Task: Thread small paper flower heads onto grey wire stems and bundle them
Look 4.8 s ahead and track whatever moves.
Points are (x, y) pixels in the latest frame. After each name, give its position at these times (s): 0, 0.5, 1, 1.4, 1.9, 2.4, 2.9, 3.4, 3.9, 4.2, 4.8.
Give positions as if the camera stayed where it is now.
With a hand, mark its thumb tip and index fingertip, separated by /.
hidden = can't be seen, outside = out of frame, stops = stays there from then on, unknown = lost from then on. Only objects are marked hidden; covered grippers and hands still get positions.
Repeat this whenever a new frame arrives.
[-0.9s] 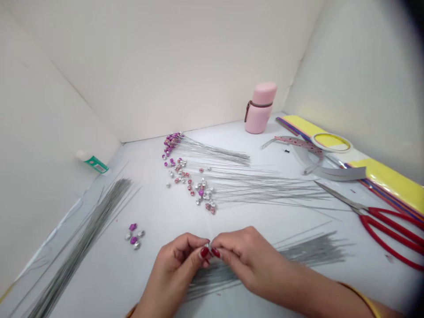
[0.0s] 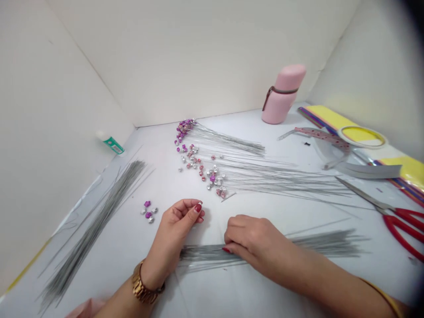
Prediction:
metal needle: (229, 197) (229, 197) (229, 197) (229, 197) (229, 197) (229, 197) (229, 197) (226, 198) (227, 207) (224, 215) (220, 225)
silver flower head: (201, 203) (210, 213) (208, 214) (208, 214) (215, 221) (219, 225) hidden hidden hidden hidden hidden
silver flower head: (155, 210) (155, 210) (155, 210) (155, 210) (155, 210) (155, 210) (155, 210) (179, 216) (211, 223) (212, 222) (215, 225)
grey wire stem: hidden (285, 227) (284, 224) (287, 225) (292, 236) (295, 240) (277, 179) hidden hidden hidden hidden
left hand: (201, 205)/(202, 204) (210, 213)/(213, 214) (206, 210)/(212, 212) (212, 214)/(213, 215) (219, 223)/(217, 225) (223, 227)/(222, 232) (187, 201)/(189, 189) (155, 207)/(155, 206) (209, 218)/(214, 221) (210, 218)/(216, 222) (215, 218)/(218, 224)
right hand: (227, 245)/(232, 250) (238, 224)/(224, 224) (246, 222)/(221, 213) (245, 223)/(223, 216) (242, 232)/(230, 233) (238, 235)/(234, 241) (260, 187)/(250, 179) (232, 204)/(225, 199) (235, 207)/(236, 213) (234, 215)/(228, 219) (232, 230)/(222, 243)

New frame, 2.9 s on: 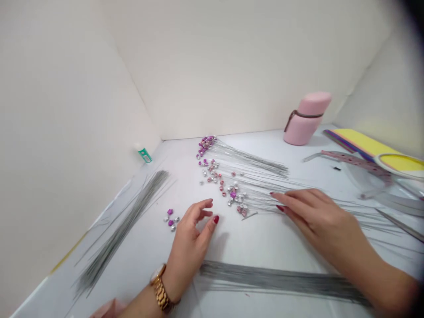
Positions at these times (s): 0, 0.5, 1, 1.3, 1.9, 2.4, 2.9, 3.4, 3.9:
metal needle: (250, 216) (248, 217) (249, 226) (246, 234) (243, 244) (243, 245) hidden hidden hidden
silver flower head: (177, 219) (200, 228) (234, 240) (235, 239) (239, 242) (238, 241) (242, 247) (243, 247) hidden
left hand: (211, 214)/(213, 203) (178, 216)/(177, 215) (233, 234)/(237, 238) (234, 234)/(239, 239) (239, 235)/(242, 242) (238, 235)/(242, 243) (243, 243)/(244, 246) (243, 245)/(246, 253) (244, 247)/(246, 259)
right hand: (286, 209)/(274, 200) (254, 224)/(247, 217) (258, 227)/(258, 233) (257, 236)/(251, 239) (256, 251)/(246, 263) (259, 255)/(249, 265) (263, 260)/(254, 269) (259, 261)/(248, 271) (256, 261)/(248, 275)

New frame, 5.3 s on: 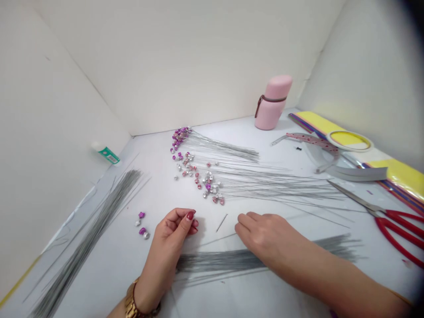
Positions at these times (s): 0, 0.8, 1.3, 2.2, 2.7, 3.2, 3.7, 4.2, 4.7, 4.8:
metal needle: (222, 223) (222, 223) (222, 223) (222, 223) (222, 223) (222, 223) (218, 229) (217, 226) (218, 234) (216, 234)
silver flower head: hidden (212, 230) (200, 223) (210, 231) (216, 235) hidden hidden hidden hidden hidden
purple flower head: (142, 215) (142, 215) (142, 215) (142, 215) (142, 215) (158, 218) (177, 221) (199, 225) (207, 230) (208, 231)
grey wire stem: hidden (290, 247) (289, 240) (294, 241) (298, 247) (279, 206) hidden hidden hidden hidden
left hand: (192, 214)/(195, 215) (209, 225)/(213, 229) (198, 218)/(204, 220) (209, 226)/(211, 227) (214, 233)/(214, 237) (159, 205)/(164, 200) (145, 211)/(147, 215) (198, 226)/(200, 218) (207, 228)/(211, 229) (208, 229)/(212, 231)
right hand: (254, 237)/(248, 244) (234, 239)/(233, 249) (243, 233)/(219, 226) (239, 236)/(225, 236) (231, 241)/(228, 246) (238, 209)/(227, 203) (225, 225)/(228, 234) (225, 223)/(224, 230) (222, 236)/(216, 247) (222, 238)/(214, 248)

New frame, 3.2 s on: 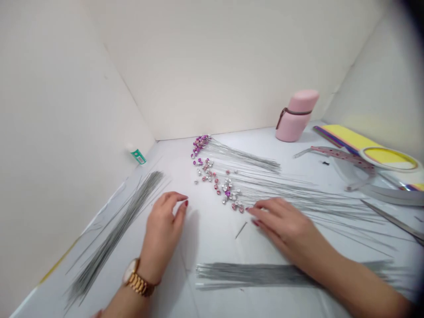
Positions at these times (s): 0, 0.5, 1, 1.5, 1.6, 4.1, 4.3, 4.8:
metal needle: (241, 230) (237, 236) (237, 231) (239, 240) (237, 239) (237, 244) (239, 238) (244, 225)
purple flower head: (184, 216) (202, 221) (221, 227) (230, 233) (230, 234) (237, 243) (231, 237) (219, 223)
left hand: (184, 204)/(187, 201) (168, 209)/(168, 213) (219, 228)/(221, 221) (229, 232)/(232, 233) (229, 233)/(233, 235) (239, 243)/(240, 254) (237, 235)/(235, 246) (219, 219)/(220, 221)
right hand: (259, 217)/(248, 211) (245, 232)/(247, 242) (245, 230)/(244, 237) (243, 242)/(237, 251) (244, 243)/(235, 253) (237, 246)/(235, 262) (245, 249)/(238, 262) (256, 222)/(249, 221)

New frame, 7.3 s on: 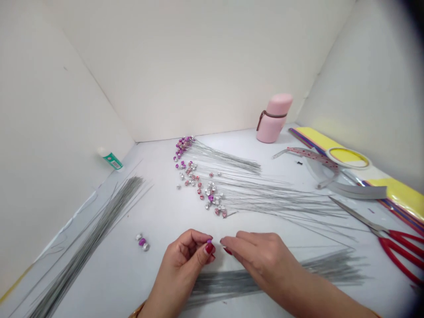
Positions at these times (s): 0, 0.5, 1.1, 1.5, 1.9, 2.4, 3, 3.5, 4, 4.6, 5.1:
metal needle: (232, 214) (232, 214) (232, 222) (232, 224) (232, 232) (225, 234) (217, 251) (219, 249) (219, 251) (222, 260) (223, 254)
silver flower head: (138, 238) (161, 240) (187, 243) (209, 246) (206, 243) (207, 244) (211, 249) (213, 247) (214, 248) (219, 258) (218, 262)
grey wire stem: (291, 257) (287, 209) hidden hidden hidden hidden hidden hidden hidden hidden hidden
left hand: (211, 241)/(210, 241) (153, 215)/(155, 217) (154, 215)/(153, 214) (209, 242)/(208, 238) (209, 237)/(208, 236) (209, 237)/(211, 237) (213, 239)/(212, 246) (214, 241)/(219, 243) (217, 243)/(217, 247) (221, 256)/(224, 267) (218, 263)/(222, 275)
right hand: (234, 246)/(227, 251) (247, 211)/(238, 208) (238, 221)/(232, 224) (239, 223)/(238, 227) (236, 230)/(238, 233) (233, 236)/(227, 238) (228, 254)/(224, 271) (230, 253)/(226, 270) (232, 255)/(229, 271) (230, 263)/(224, 278) (229, 267)/(223, 284)

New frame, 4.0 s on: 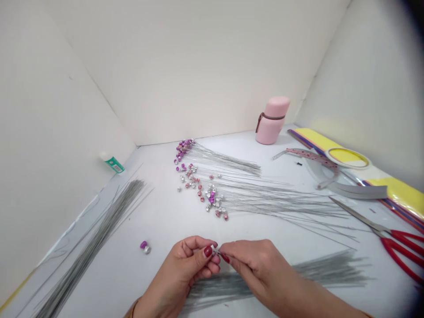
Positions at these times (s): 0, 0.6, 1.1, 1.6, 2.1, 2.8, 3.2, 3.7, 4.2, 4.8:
metal needle: (219, 253) (222, 262) (222, 256) (223, 250) (223, 244) stops
silver flower head: (214, 250) (220, 259) (218, 264) hidden hidden hidden (203, 239) (198, 234) (200, 234) (215, 252)
grey wire stem: hidden hidden hidden hidden hidden (289, 273) (294, 261) (292, 255) (292, 254) (296, 265)
left hand: (217, 245)/(218, 249) (221, 258)/(225, 269) (218, 264)/(222, 277) (214, 245)/(215, 252) (200, 229)/(201, 230) (201, 231)/(202, 232) (201, 235)/(207, 234) (197, 231)/(203, 228) (199, 232)/(204, 230) (219, 253)/(219, 254)
right hand: (233, 257)/(229, 273) (231, 265)/(225, 280) (229, 268)/(224, 286) (231, 254)/(228, 265) (232, 276)/(234, 275) (230, 265)/(234, 274) (238, 249)/(221, 247) (243, 246)/(221, 237) (244, 244)/(223, 237) (235, 258)/(227, 264)

